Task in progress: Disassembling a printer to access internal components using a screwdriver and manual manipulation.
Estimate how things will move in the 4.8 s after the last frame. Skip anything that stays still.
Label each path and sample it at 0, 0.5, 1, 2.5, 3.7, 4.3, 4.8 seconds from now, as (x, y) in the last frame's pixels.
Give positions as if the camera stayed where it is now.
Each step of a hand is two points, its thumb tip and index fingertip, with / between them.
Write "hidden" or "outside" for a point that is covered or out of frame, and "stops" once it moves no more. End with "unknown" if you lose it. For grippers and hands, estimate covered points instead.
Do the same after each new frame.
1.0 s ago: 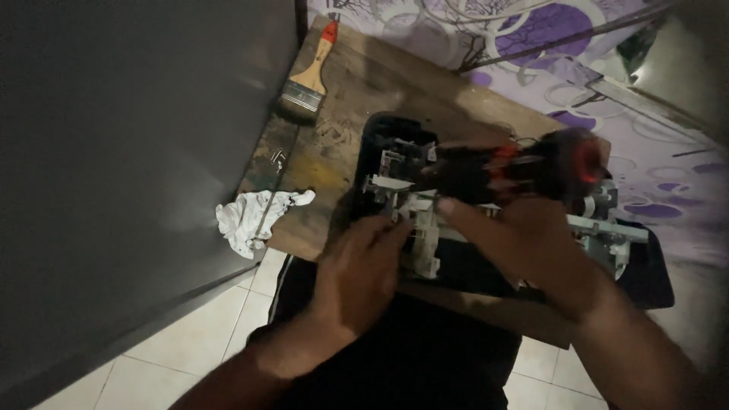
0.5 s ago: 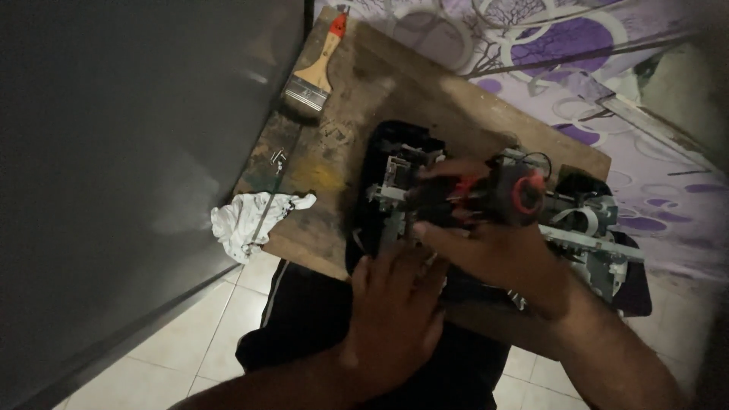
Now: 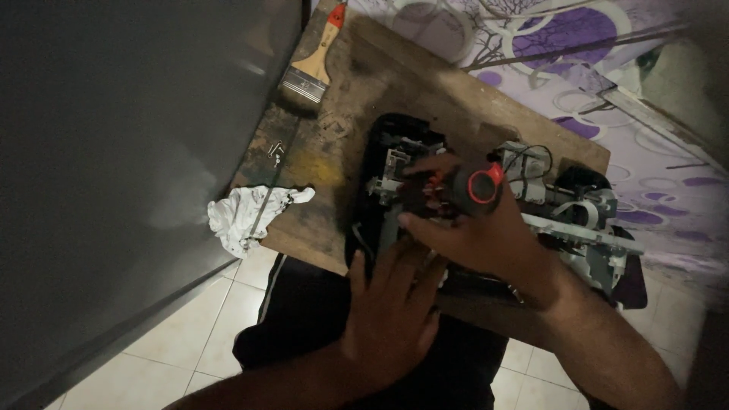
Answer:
red and black screwdriver: (456, 191) (455, 187) (459, 190) (435, 188) (437, 168) (446, 187) (428, 174)
left hand: (434, 320)/(444, 251) (434, 320)/(441, 257) (412, 292)/(428, 257) (389, 201)/(425, 190) (408, 193)/(429, 187) (412, 197)/(421, 198) (400, 205)/(422, 196)
right hand: (406, 217)/(414, 172) (404, 215)/(411, 171) (408, 221)/(407, 175) (457, 213)/(429, 158) (441, 211)/(432, 141) (428, 223)/(428, 183) (429, 215)/(421, 135)

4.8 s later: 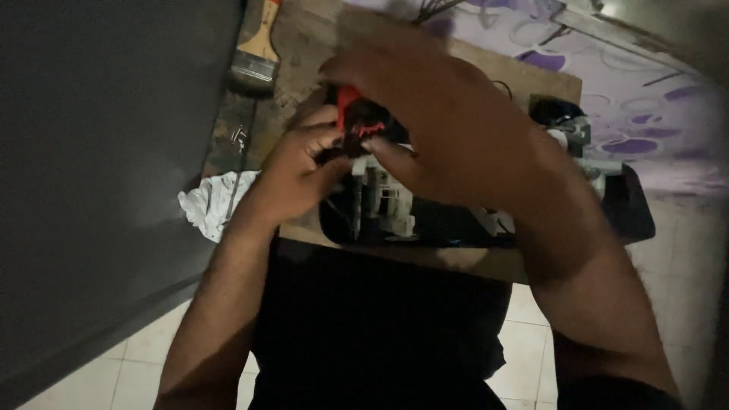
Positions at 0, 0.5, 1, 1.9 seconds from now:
red and black screwdriver: (360, 118) (365, 128) (377, 117) (376, 130)
left hand: (350, 160)/(368, 147) (359, 160)/(369, 141) (356, 158)/(371, 144) (318, 171)/(326, 161)
right hand: (361, 154)/(327, 71) (327, 134)/(326, 53) (346, 143)/(372, 35) (380, 163)/(349, 64)

